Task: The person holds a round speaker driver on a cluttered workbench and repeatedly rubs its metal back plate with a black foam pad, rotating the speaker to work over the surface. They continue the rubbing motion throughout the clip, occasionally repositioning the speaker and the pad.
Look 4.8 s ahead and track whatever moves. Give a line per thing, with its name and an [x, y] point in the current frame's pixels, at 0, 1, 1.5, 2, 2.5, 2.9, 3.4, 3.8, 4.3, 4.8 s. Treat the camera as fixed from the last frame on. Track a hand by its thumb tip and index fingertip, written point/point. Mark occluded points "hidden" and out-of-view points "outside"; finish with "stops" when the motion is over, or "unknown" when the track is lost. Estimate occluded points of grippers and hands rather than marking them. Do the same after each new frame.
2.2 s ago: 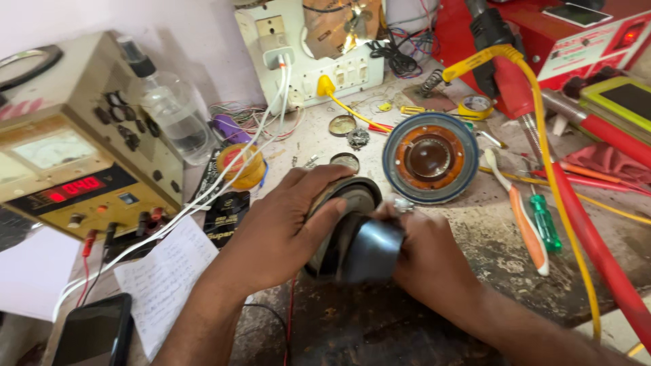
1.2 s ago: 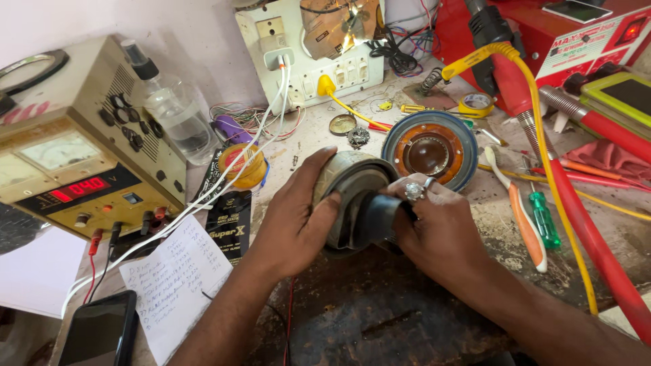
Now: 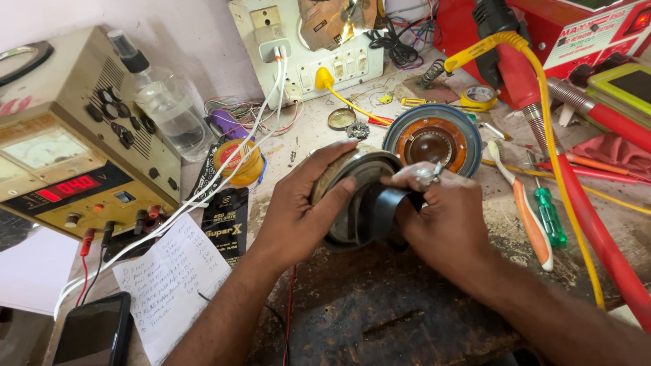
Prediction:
round metal speaker driver with dark rim: [356, 198] [364, 190] [374, 183] [371, 178] [370, 183] [367, 179] [365, 178] [354, 167] [369, 189] [348, 186]
flexible black sheet with gold lettering: [384, 211] [396, 231] [399, 218] [402, 207] [405, 196] [402, 203] [398, 211] [366, 205] [457, 180] [566, 150]
left hand: [350, 184]/[352, 148] [374, 173]/[373, 140] [392, 166]/[391, 135] [391, 157]/[389, 130] [378, 149]/[374, 127] [386, 152]/[381, 130] [373, 148]/[367, 129] [353, 147]/[354, 130] [374, 159]/[375, 138] [336, 147]/[348, 134]
right hand: [395, 195]/[384, 181] [412, 211]/[378, 192] [384, 231]/[369, 223] [394, 227]/[375, 217] [403, 177]/[396, 169] [394, 215]/[377, 205] [409, 187]/[405, 163] [399, 176]/[391, 163] [402, 281]/[386, 265] [508, 215]/[514, 218]

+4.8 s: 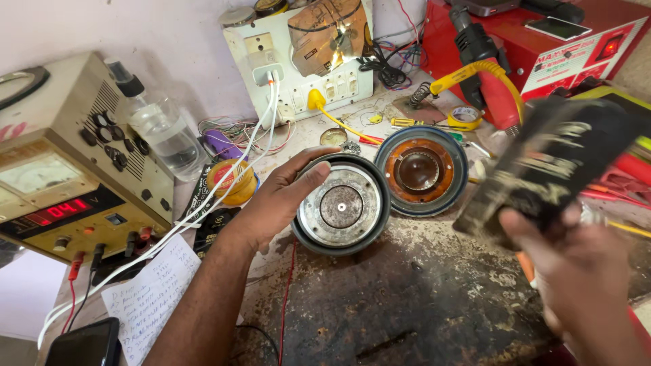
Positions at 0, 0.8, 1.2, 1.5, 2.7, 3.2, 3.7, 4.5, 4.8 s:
round metal speaker driver with dark rim: [341, 205] [339, 206] [331, 204] [337, 208] [342, 205] [340, 207] [346, 216] [341, 219] [340, 219]
flexible black sheet with gold lettering: [549, 168] [526, 221] [523, 214] [523, 218] [367, 312] [458, 226] [564, 287] [346, 324] [344, 320]
left hand: [328, 167]/[340, 154] [321, 172]/[335, 155] [309, 172]/[324, 156] [319, 178]/[332, 157] [328, 176]/[331, 154] [324, 177]/[327, 154] [336, 189]/[348, 162] [328, 198]/[331, 166] [328, 197]/[333, 166]
right hand: [498, 231]/[504, 234] [474, 254]/[480, 242] [470, 250]/[474, 240] [464, 251]/[470, 237] [393, 266]/[354, 238] [417, 217]/[422, 200] [504, 284]/[514, 259] [386, 282]/[367, 268] [383, 280]/[362, 266]

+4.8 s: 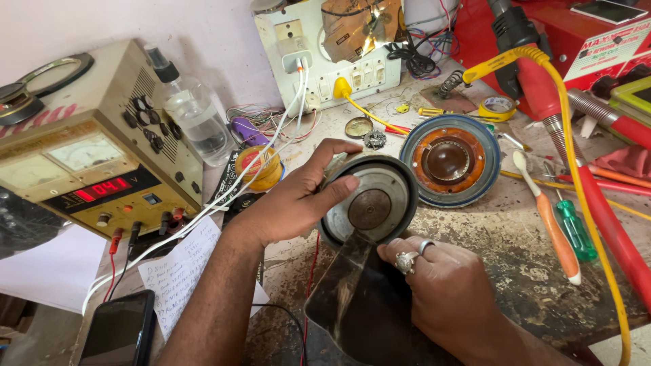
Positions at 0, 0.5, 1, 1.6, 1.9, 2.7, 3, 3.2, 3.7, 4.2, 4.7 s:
round metal speaker driver with dark rim: [367, 205] [361, 200] [358, 207] [352, 205] [351, 206] [350, 212] [353, 214] [346, 209] stops
flexible black sheet with gold lettering: [368, 305] [392, 240] [388, 261] [384, 286] [378, 306] [500, 169] [391, 284] [382, 248] [367, 252] [375, 243] [374, 246]
left hand: [356, 183]/[361, 153] [346, 175]/[349, 154] [341, 184]/[344, 155] [329, 189]/[339, 153] [328, 191]/[337, 156] [330, 198]/[339, 161] [327, 202]/[338, 164] [321, 195]/[327, 158] stops
right hand: [408, 268]/[388, 254] [389, 235]/[382, 220] [445, 261]/[442, 248] [410, 266]/[386, 238] [411, 267]/[378, 240] [397, 214]/[408, 198] [372, 267]/[370, 249] [368, 257]/[365, 242] [358, 247]/[359, 233] [360, 253]/[357, 232] [363, 253]/[363, 233]

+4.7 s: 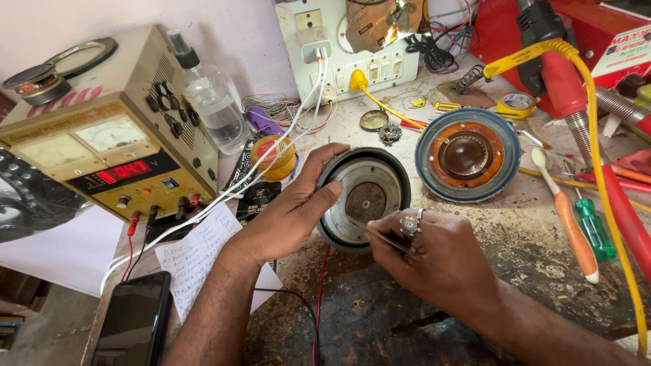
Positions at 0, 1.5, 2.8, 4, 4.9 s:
round metal speaker driver with dark rim: [364, 200] [366, 201] [365, 209] [353, 201] [351, 200]
flexible black sheet with gold lettering: [389, 238] [391, 236] [402, 289] [397, 302] [405, 296]
left hand: [340, 183]/[346, 148] [345, 186]/[349, 151] [338, 201]/[343, 162] [327, 184]/[342, 148] [342, 182]/[356, 146]
right hand: [377, 245]/[377, 226] [377, 242]/[378, 227] [398, 271]/[376, 244] [392, 253]/[368, 235] [389, 224]/[362, 215]

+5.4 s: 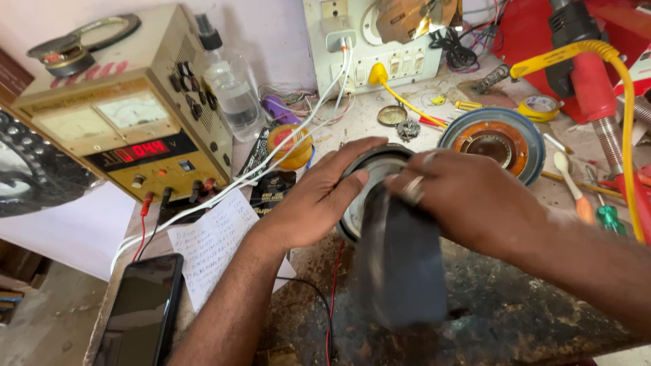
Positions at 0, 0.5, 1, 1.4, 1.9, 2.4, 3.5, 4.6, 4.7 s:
round metal speaker driver with dark rim: [374, 191] [390, 205] [392, 202] [390, 203] [391, 205] [397, 207] [385, 200] [393, 203] [390, 203]
flexible black sheet with gold lettering: [402, 256] [447, 224] [435, 298] [438, 293] [484, 197] [398, 310] [432, 288] [443, 216] [489, 195]
left hand: [365, 177]/[383, 141] [376, 180]/[392, 147] [378, 182]/[392, 146] [378, 181]/[394, 145] [384, 182]/[400, 145] [382, 186]/[397, 148] [376, 178]/[386, 144] stops
right hand: [414, 201]/[394, 179] [423, 255]/[422, 242] [439, 253]/[405, 221] [436, 238]/[395, 214] [431, 222]/[428, 197] [396, 299]/[399, 288] [441, 227]/[397, 202] [436, 226]/[427, 207] [420, 258]/[419, 250]

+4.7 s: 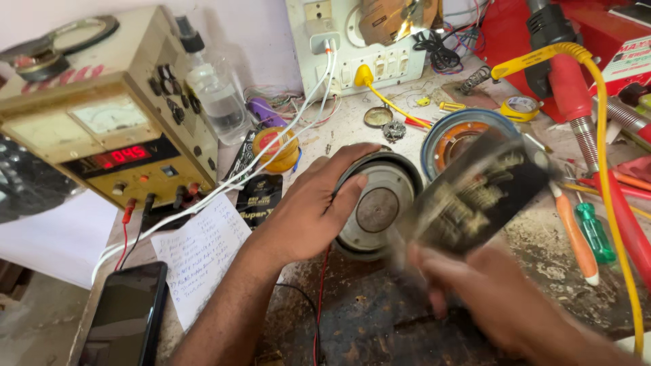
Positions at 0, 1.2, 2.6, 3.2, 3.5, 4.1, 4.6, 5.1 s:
flexible black sheet with gold lettering: [473, 195] [526, 83] [511, 124] [431, 207] [408, 267] [486, 99] [461, 152] [434, 149]
left hand: [361, 183]/[371, 146] [357, 173]/[369, 145] [355, 166]/[366, 140] [365, 168]/[374, 140] [377, 173]/[391, 145] [360, 168]/[370, 141] [362, 166]/[370, 139] [365, 168]/[368, 140]
right hand: [407, 259]/[406, 251] [434, 165]/[437, 151] [421, 204]/[418, 188] [420, 203]/[407, 181] [405, 228]/[379, 219] [424, 182]/[422, 168] [415, 194]/[423, 183] [403, 219]/[411, 215]

